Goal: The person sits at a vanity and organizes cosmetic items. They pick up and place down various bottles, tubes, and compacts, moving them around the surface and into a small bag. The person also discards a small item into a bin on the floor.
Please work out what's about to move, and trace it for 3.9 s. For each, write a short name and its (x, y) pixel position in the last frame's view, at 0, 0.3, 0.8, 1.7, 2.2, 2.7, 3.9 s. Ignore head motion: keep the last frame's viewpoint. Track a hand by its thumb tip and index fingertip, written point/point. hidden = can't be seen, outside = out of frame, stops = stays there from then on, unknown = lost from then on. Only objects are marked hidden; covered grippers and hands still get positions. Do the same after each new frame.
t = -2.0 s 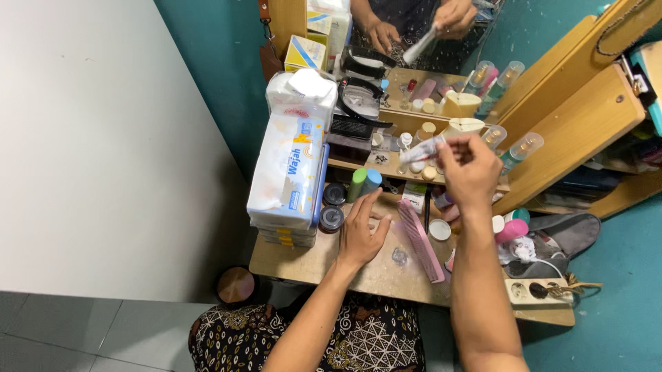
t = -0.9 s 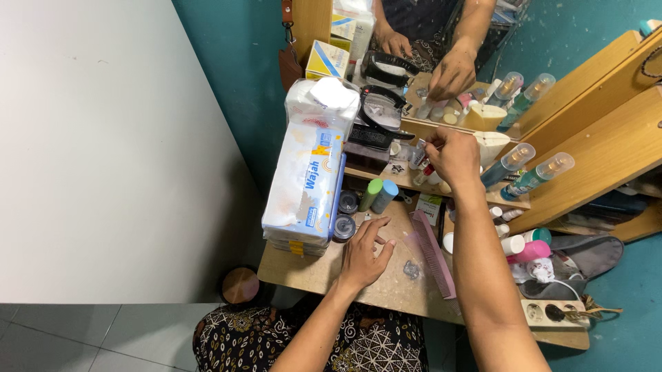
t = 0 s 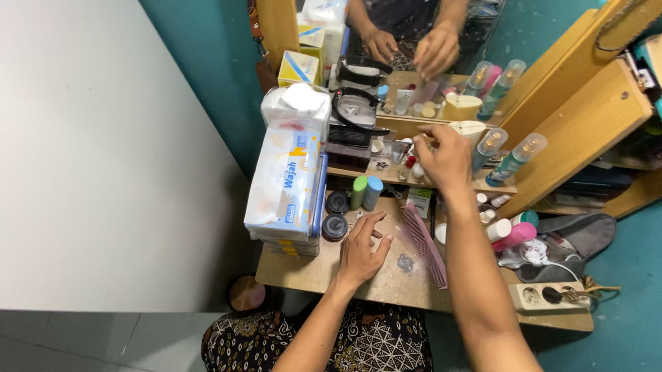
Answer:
left hand: (390, 237)/(384, 212) (396, 243)/(393, 216) (406, 251)/(402, 226) (409, 251)/(405, 227) (408, 252)/(405, 228) (406, 261)/(403, 237) (423, 275)/(412, 257)
right hand: (417, 137)/(421, 127) (410, 222)/(414, 208) (415, 200)/(427, 178) (418, 195)/(436, 175) (414, 191)/(433, 166) (414, 248)/(424, 228) (436, 288)/(449, 275)

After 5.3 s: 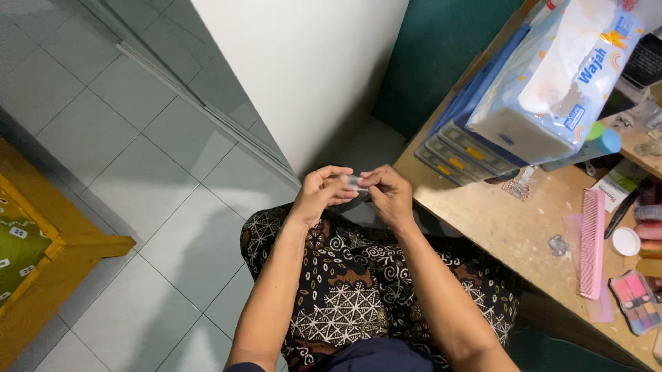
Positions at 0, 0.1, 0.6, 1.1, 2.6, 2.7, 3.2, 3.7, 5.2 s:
round brown bin lid with black rim: (335, 184) (335, 184) (335, 184) (335, 184) (330, 158) (330, 159) (335, 159) (325, 157) hidden
left hand: (343, 178)/(350, 174) (348, 181)/(352, 174) (349, 176)/(352, 180) (347, 170)/(348, 170) (339, 150)/(336, 140) (338, 152)/(336, 142) (343, 152)/(338, 140) (345, 153)/(343, 143) (560, 293)/(579, 275)
right hand: (369, 186)/(363, 184) (366, 188)/(361, 188) (364, 185)/(358, 176) (357, 183)/(356, 179) (332, 194)/(343, 184) (331, 198)/(342, 185) (332, 205)/(336, 201) (323, 197)/(329, 193) (571, 301)/(592, 304)

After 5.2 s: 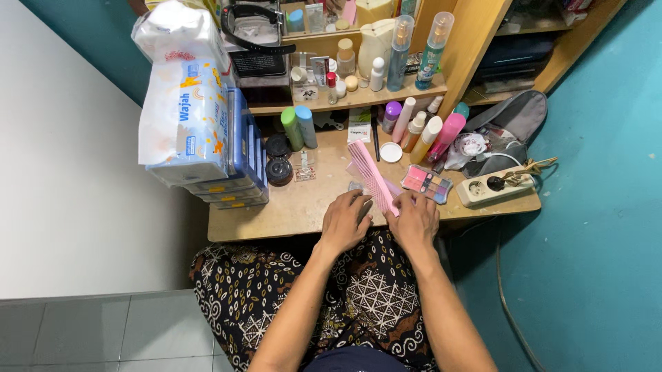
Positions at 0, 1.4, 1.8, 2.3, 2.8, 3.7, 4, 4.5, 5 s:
pink comb: (373, 178) (333, 159) (324, 159) stops
small round white jar: (390, 152) (390, 152) (390, 152) (385, 157) (372, 172) (367, 191) (377, 196) (371, 199) (366, 199)
colorful eyeshadow palette: (426, 184) (426, 184) (426, 184) (426, 184) (426, 184) (426, 184) (422, 178) (409, 184) (388, 164)
left hand: (369, 217)/(368, 196) (324, 203)/(317, 183) (319, 206)/(314, 186) (315, 204)/(310, 190) (335, 200)/(329, 182) (370, 206)/(363, 177) (377, 209)/(376, 181) (370, 212)/(371, 186) (366, 212)/(365, 186)
right hand: (386, 212)/(396, 204) (339, 181)/(343, 166) (369, 169)/(379, 152) (381, 164)/(386, 160) (386, 178)/(378, 175) (377, 196)/(380, 188) (410, 197)/(422, 179) (409, 205)/(428, 179) (375, 181)/(403, 164)

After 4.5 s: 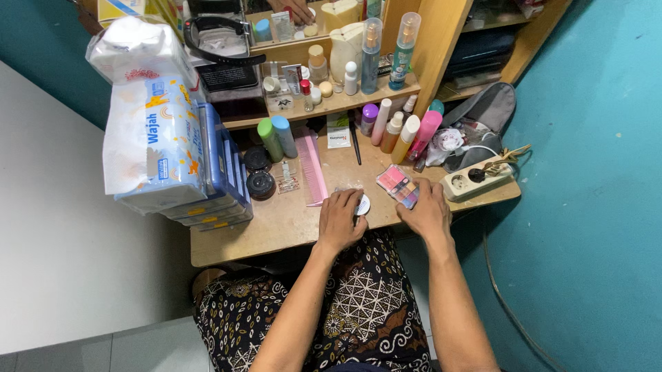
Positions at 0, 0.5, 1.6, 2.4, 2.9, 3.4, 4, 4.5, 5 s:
small round white jar: (361, 205) (356, 205) (350, 206) (343, 193) (344, 184) (341, 182) (337, 179) stops
colorful eyeshadow palette: (398, 186) (375, 168) (371, 173) (353, 167) (350, 150) stops
pink lip gloss tube: hidden hidden hidden hidden hidden (420, 161) (423, 168) (394, 183) (387, 171)
left hand: (361, 218)/(360, 191) (358, 218)/(354, 192) (356, 217)/(349, 193) (347, 204)/(338, 181) (351, 190)/(339, 166) (355, 183)/(344, 156) (355, 205)/(347, 179) stops
right hand: (399, 207)/(416, 180) (364, 186)/(390, 167) (362, 157)/(374, 157) (352, 183)/(360, 164) (350, 170)/(357, 148) (368, 176)/(374, 156) (410, 187)/(415, 177) (404, 197)/(411, 194) (401, 186)/(403, 183)

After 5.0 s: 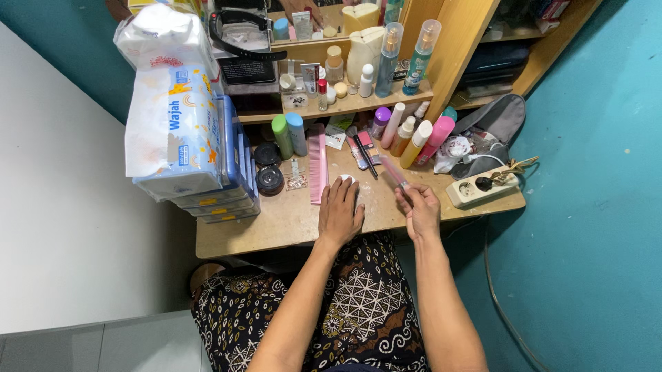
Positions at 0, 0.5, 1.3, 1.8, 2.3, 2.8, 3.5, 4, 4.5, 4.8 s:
yellow bottle with white cap: (416, 144) (416, 144) (413, 145) (425, 164) (436, 162) (432, 164) (429, 164) (421, 160) (400, 174) (398, 171)
amber spray bottle: (402, 136) (402, 136) (402, 136) (402, 136) (402, 136) (402, 136) (399, 142) (386, 142) (362, 177) (350, 186)
left hand: (361, 206)/(355, 182) (361, 206)/(354, 183) (360, 207)/(353, 182) (361, 205)/(355, 181) (361, 204)/(354, 179) (397, 158)/(393, 133) (396, 133)/(392, 126) (379, 132)/(375, 125) (356, 152)/(365, 154) (341, 159)/(353, 159)
right hand: (409, 189)/(411, 186) (405, 173)/(412, 173) (404, 144)/(426, 119) (429, 165)/(443, 151) (438, 161)/(452, 141) (431, 164)/(442, 146) (427, 167)/(438, 146) (425, 161)/(437, 142) (412, 162)/(422, 143) (407, 161)/(416, 142)

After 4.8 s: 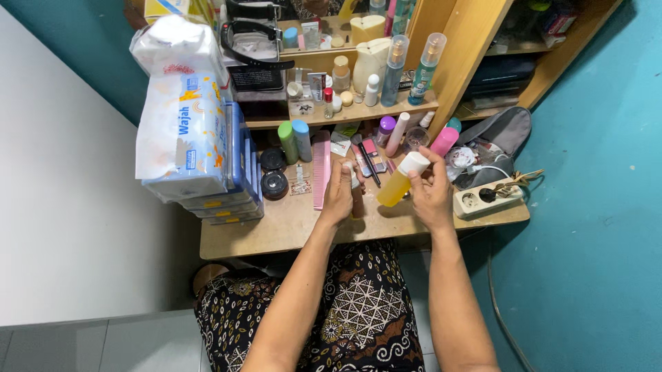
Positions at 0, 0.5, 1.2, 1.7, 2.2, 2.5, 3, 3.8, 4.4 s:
yellow bottle with white cap: (402, 180) (395, 185) (397, 196) (395, 197) (389, 193) (390, 192) (390, 187) (377, 194) (385, 168)
amber spray bottle: (355, 193) (368, 193) (375, 197) (373, 191) (368, 188) (369, 184) (371, 180) (358, 194) (333, 158)
left hand: (346, 166)/(358, 166) (370, 182)/(373, 178) (379, 210)/(378, 182) (365, 195)/(375, 185) (369, 210)/(366, 180) (378, 212)/(364, 179) (371, 206)/(363, 169) (369, 216)/(357, 187) (343, 169)/(332, 153)
right hand: (412, 171)/(422, 152) (400, 181)/(404, 161) (393, 205)/(402, 186) (392, 206)/(392, 192) (400, 198)/(393, 184) (402, 196)/(393, 182) (399, 194)/(395, 178) (376, 208)/(384, 188) (376, 173)/(391, 160)

